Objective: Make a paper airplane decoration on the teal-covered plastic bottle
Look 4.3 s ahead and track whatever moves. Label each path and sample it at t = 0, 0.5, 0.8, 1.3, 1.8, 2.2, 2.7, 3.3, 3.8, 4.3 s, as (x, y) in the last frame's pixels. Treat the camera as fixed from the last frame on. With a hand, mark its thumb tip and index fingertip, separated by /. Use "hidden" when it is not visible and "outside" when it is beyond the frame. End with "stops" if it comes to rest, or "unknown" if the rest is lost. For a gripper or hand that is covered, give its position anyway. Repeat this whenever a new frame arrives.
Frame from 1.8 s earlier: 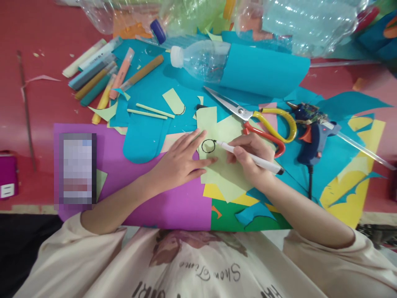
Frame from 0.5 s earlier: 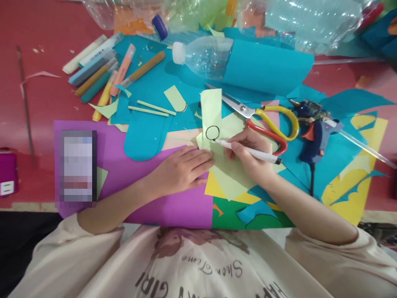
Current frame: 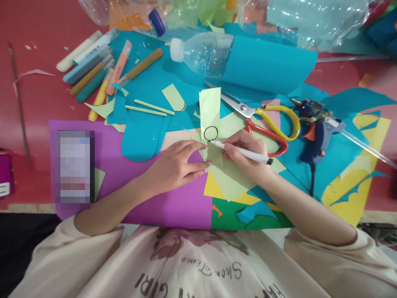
white marker with black tip: (241, 151) (239, 153) (239, 152) (238, 155) (238, 157) (241, 156) (239, 159) (241, 158) (241, 159) (253, 153)
left hand: (202, 171)/(209, 165) (199, 162)/(203, 162) (200, 162)/(203, 161) (198, 157)/(200, 158) (197, 157)/(199, 159) (197, 161)/(199, 163) (199, 165)/(200, 165) stops
right hand: (219, 146)/(224, 149) (218, 148)/(221, 151) (219, 147)/(221, 150) (219, 150)/(223, 155) (220, 152)/(222, 158) (220, 151)/(223, 163) (219, 156)/(224, 166) (222, 157)/(229, 168) (224, 159)/(233, 168) (232, 150)/(234, 161)

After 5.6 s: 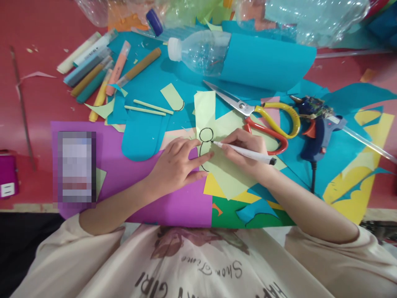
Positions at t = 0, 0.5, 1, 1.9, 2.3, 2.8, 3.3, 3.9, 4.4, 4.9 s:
white marker with black tip: (244, 151) (246, 153) (250, 153) (249, 154) (250, 156) (252, 156) (253, 157) (243, 162) (246, 154) (247, 156)
light green paper strip with propeller drawing: (206, 134) (206, 134) (203, 129) (202, 128) (202, 129) (202, 128) (194, 122) stops
left hand: (206, 174)/(211, 155) (206, 174)/(211, 154) (203, 168)/(208, 149) (202, 165)/(208, 147) (202, 165)/(208, 148) (202, 165)/(208, 147) (203, 170)/(210, 157) (205, 173)/(210, 162) stops
right hand: (221, 147)/(224, 151) (224, 147)/(228, 153) (224, 145)/(232, 151) (226, 146)/(231, 153) (227, 150)/(233, 158) (227, 152)/(235, 159) (228, 151)/(233, 159) (219, 156)/(226, 164) (222, 146)/(227, 153) (223, 150)/(230, 157)

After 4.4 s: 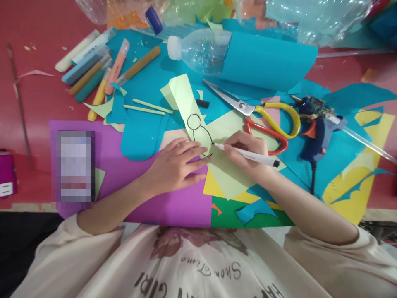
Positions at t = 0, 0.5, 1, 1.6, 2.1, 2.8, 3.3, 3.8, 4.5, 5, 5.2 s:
light green paper strip with propeller drawing: (194, 122) (194, 121) (198, 126) (211, 148) (211, 155) (213, 166) stops
left hand: (204, 174)/(209, 160) (203, 173)/(210, 160) (206, 179)/(210, 167) (206, 179)/(211, 157) (203, 174)/(210, 156) (203, 182)/(212, 170) unknown
right hand: (221, 146)/(227, 153) (223, 150)/(230, 157) (226, 146)/(231, 154) (230, 138)/(222, 136) (230, 139)/(227, 139) (217, 150)/(229, 157) (215, 152)/(227, 161) (217, 152)/(228, 162) (217, 152)/(228, 160) (214, 151)/(224, 158) (215, 151)/(224, 157)

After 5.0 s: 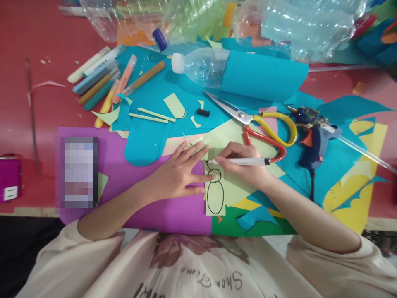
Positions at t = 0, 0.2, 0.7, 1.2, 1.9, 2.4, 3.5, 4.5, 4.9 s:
white marker with black tip: (239, 161) (240, 160) (240, 158) (240, 156) (238, 156) (239, 155) (245, 156) (247, 157) (250, 159)
right hand: (214, 158)/(224, 164) (216, 158)/(225, 163) (213, 155)/(222, 158) (214, 153)/(224, 154) (213, 153)/(221, 153) (216, 149)/(223, 151) (224, 146)/(232, 153) (227, 148)/(236, 154) (228, 148)/(238, 156)

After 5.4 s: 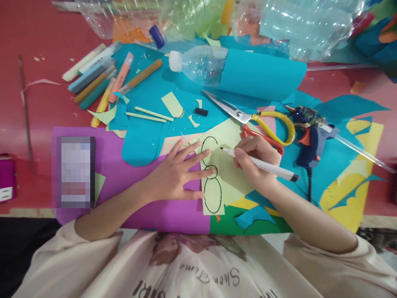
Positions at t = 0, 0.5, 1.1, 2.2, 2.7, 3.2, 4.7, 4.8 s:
white marker with black tip: (259, 163) (248, 164) (249, 160) (247, 159) (248, 163) (256, 161) (233, 155) (227, 160)
black marker cap: (202, 112) (202, 112) (202, 112) (202, 112) (202, 112) (202, 112) (193, 154) (192, 162)
left hand: (202, 194)/(214, 173) (202, 190)/(213, 171) (201, 188)/(214, 171) (202, 188)/(213, 172) (202, 188)/(214, 171) (202, 188)/(214, 172) (210, 154)/(207, 155) (214, 163)/(209, 158)
right hand: (235, 149)/(243, 161) (226, 157)/(236, 167) (229, 148)/(234, 157) (228, 149)/(234, 159) (227, 155)/(236, 164) (230, 149)/(238, 160) (233, 155)/(224, 154) (229, 163)/(218, 159)

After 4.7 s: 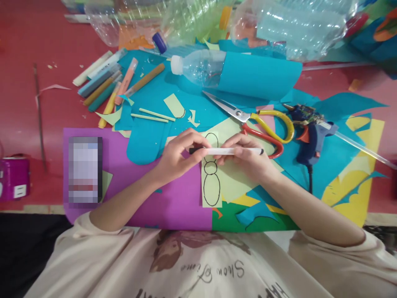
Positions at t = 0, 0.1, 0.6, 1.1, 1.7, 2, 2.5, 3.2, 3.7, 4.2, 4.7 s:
white marker with black tip: (233, 151) (227, 156) (224, 159) (178, 101) stops
black marker cap: (194, 151) (194, 158) (192, 159) (159, 116) stops
light green paper strip with propeller drawing: (211, 167) (211, 167) (211, 167) (210, 167) (215, 141) (168, 119) (168, 129) (167, 130) (169, 136) (162, 139) (164, 141)
scissors with red and yellow handles: (247, 118) (247, 118) (247, 118) (247, 118) (247, 118) (247, 118) (248, 119) (280, 161) (258, 178) (243, 180) (234, 180)
left hand: (210, 151)/(208, 152) (214, 159)/(209, 155) (215, 161)/(208, 164) (167, 120)/(172, 108) (214, 156)/(209, 152) (188, 130)/(182, 152) (202, 145)/(191, 157) (204, 146)/(192, 162) (210, 137)/(197, 159) (202, 139)/(199, 161) (207, 145)/(203, 167)
right hand: (232, 151)/(224, 151) (228, 158)/(218, 155) (224, 162)/(216, 160) (212, 155)/(208, 132) (237, 128)/(243, 106) (266, 126)/(266, 137) (266, 142)/(255, 118) (276, 195)/(270, 181) (266, 226)/(253, 214) (258, 190)/(237, 197) (248, 190)/(228, 194)

